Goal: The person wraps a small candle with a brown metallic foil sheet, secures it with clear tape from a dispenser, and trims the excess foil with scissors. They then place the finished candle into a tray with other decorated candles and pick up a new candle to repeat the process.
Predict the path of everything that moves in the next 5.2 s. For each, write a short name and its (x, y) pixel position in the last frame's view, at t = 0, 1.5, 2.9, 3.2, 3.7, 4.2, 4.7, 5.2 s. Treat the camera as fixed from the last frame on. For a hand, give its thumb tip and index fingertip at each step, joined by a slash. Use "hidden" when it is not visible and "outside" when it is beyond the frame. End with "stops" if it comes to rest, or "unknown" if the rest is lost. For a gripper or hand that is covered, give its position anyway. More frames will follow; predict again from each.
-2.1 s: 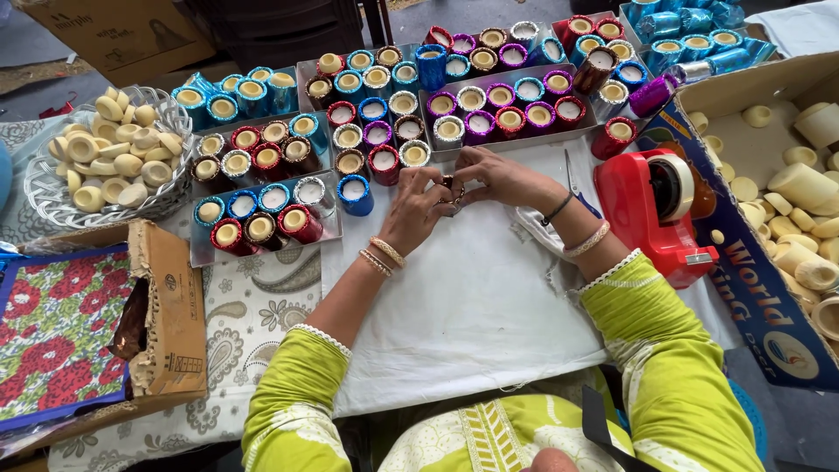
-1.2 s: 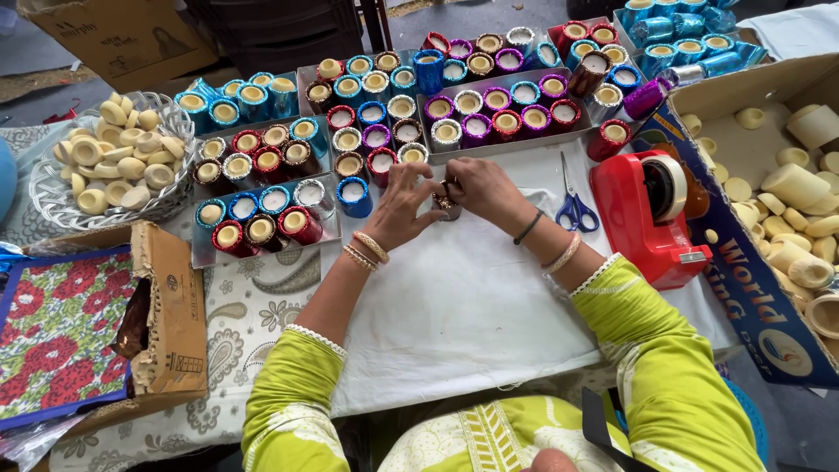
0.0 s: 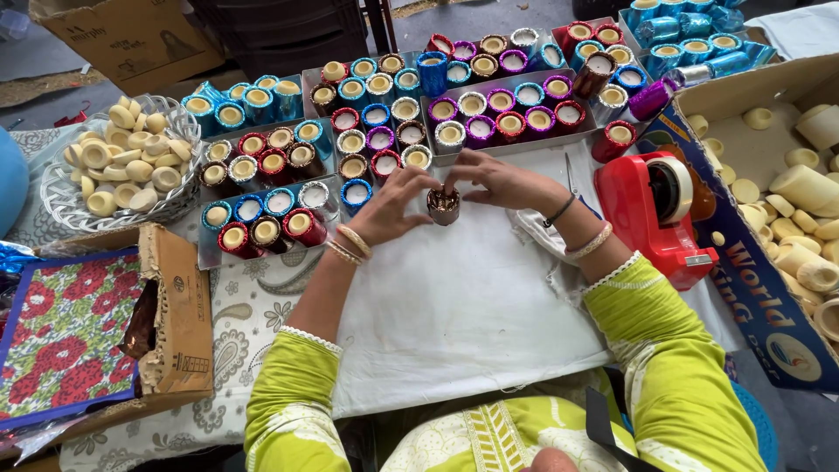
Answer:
left hand: (432, 225)/(440, 188) (437, 218)/(437, 208) (438, 217)/(437, 196) (438, 221)/(437, 206) stops
right hand: (461, 204)/(446, 190) (452, 220)/(452, 210) (447, 216)/(446, 209) (447, 218)/(449, 207) (589, 158)/(590, 154) (698, 242)/(709, 245) (703, 247)/(710, 244) (703, 267)/(718, 266)

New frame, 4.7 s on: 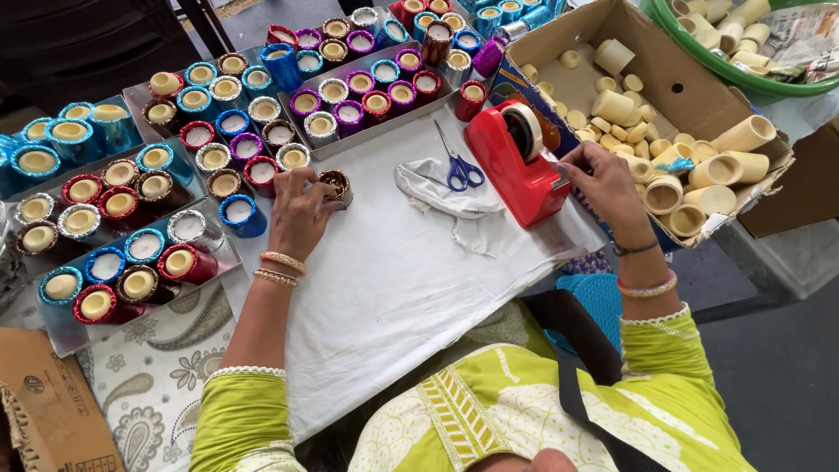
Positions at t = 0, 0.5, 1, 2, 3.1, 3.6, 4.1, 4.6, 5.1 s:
piece of clear tape: hidden (563, 188) (523, 229) (343, 178) (340, 173) (336, 191) hidden hidden hidden
right hand: (561, 169)/(565, 164) (565, 185)/(575, 181) (529, 219)/(528, 217) (339, 184)/(341, 181) (344, 171)/(346, 168) (338, 187)/(340, 178) (343, 187)/(343, 179) (345, 198)/(339, 185) (341, 198)/(333, 188)

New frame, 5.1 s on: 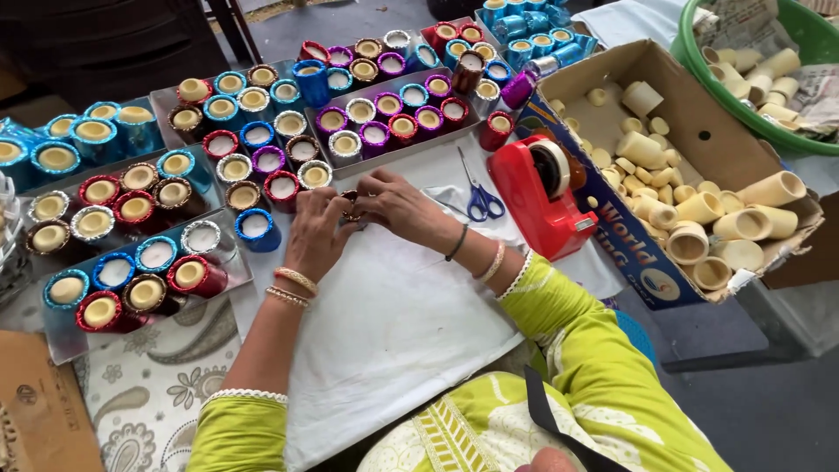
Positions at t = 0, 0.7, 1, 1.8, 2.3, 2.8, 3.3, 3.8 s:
brown foil-wrapped candle: (351, 207) (349, 207) (351, 208) (347, 212) (340, 210) (321, 212) (323, 219) (309, 224)
left hand: (354, 227)/(346, 206) (353, 228)/(346, 212) (355, 229)/(347, 212) (361, 235)/(334, 185) (350, 233)/(331, 181) (322, 233)/(320, 180) (342, 237)/(328, 180) (291, 224)/(277, 165)
right hand: (361, 222)/(354, 211) (359, 223)/(357, 212) (357, 227)/(356, 214) (370, 174)/(358, 183) (377, 172)/(357, 193) (381, 167)/(355, 191) (376, 169)/(354, 193) (369, 176)/(350, 198)

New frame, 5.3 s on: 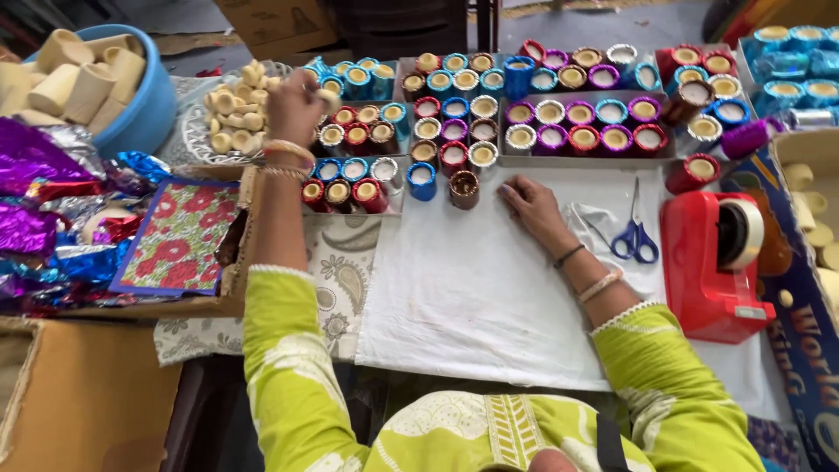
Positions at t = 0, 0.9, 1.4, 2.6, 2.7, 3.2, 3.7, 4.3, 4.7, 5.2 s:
brown foil-wrapped candle: (464, 189) (464, 189) (464, 189) (473, 188) (474, 192) (473, 187) (516, 150) (658, 154) (667, 149) (650, 166)
small round cream cap: (326, 98) (463, 181) (468, 182) (473, 186) (475, 189) (473, 184) (514, 148) (658, 153) (667, 146) (651, 164)
left hand: (318, 95)/(318, 88) (462, 177)/(464, 177) (466, 187)/(466, 188) (478, 203)/(477, 158) (480, 206)/(481, 160) (481, 201)/(481, 150) (526, 168)/(532, 111) (655, 169)/(698, 124) (664, 165)/(707, 122) (647, 178)/(693, 142)
right hand: (503, 188)/(501, 191) (499, 188)/(498, 193) (500, 187)/(499, 192) (501, 186)/(500, 190) (500, 185)/(500, 190) (499, 186)/(498, 190) (494, 193)/(493, 185) (497, 202)/(505, 189) stops

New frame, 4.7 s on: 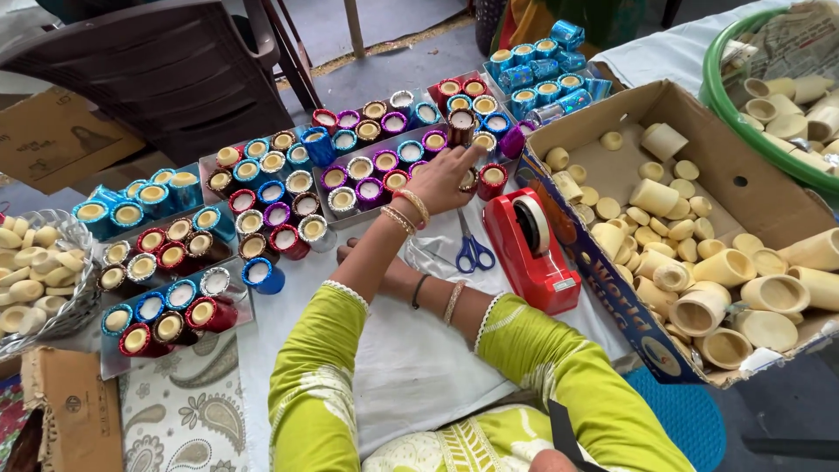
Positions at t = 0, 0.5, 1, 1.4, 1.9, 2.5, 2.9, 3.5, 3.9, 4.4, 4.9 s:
brown foil-wrapped candle: (467, 180) (462, 197) (479, 196) (466, 199) stops
small round cream cap: (467, 177) (462, 194) (480, 191) (468, 192) stops
small white rag: (437, 249) (437, 249) (437, 249) (437, 249) (437, 249) (397, 298) (438, 322) (433, 327) (421, 315) (405, 327) (369, 261)
bare cream cylindrical candle: (813, 249) (813, 249) (813, 249) (813, 249) (813, 249) (813, 249) (813, 249) (777, 253) (559, 224) (341, 264) (347, 257)
left hand: (468, 196)/(483, 152) (461, 210)/(481, 171) (473, 208)/(498, 171) (440, 219)/(441, 201) (358, 264)/(351, 264) (383, 302)/(392, 277) (399, 328)/(411, 319) (393, 331)/(409, 321) (392, 307)/(398, 284) (368, 277)/(353, 242) (370, 270)/(348, 242)
right hand: (342, 280)/(342, 264) (347, 277)/(347, 263) (347, 276)/(351, 264) (347, 268)/(340, 258) (375, 299)/(370, 277) (392, 311)/(396, 286) (564, 220)/(578, 201) (784, 244)/(780, 229) (586, 204)/(585, 193) (384, 300)/(375, 260) (366, 249)/(353, 231)

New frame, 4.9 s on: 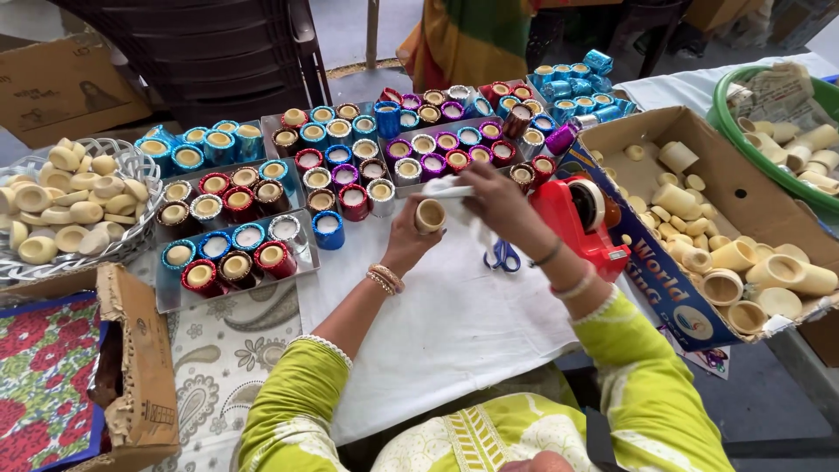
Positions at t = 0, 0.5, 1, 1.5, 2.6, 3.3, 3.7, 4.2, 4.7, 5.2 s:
small white rag: (469, 210) (420, 211) (414, 196) (438, 236) (498, 162) (438, 196) hidden hidden hidden hidden
bare cream cylindrical candle: (429, 215) (414, 216) (400, 210) (431, 219) (401, 225) stops
left hand: (446, 229)/(431, 201) (432, 230)/(423, 202) (400, 199)/(407, 191) (450, 234)/(429, 202) (491, 306)/(506, 273) (489, 331)/(495, 290) (362, 348)/(340, 301) (260, 325)/(239, 331) outside (73, 373)/(57, 380)
right hand: (460, 202)/(454, 184) (433, 213)/(418, 204) (413, 218)/(409, 191) (450, 198)/(432, 192) (483, 173)/(502, 163) (441, 208)/(438, 191) (425, 223)/(440, 212) (436, 220)/(443, 210) (437, 221)/(438, 206) (437, 214)/(439, 206)

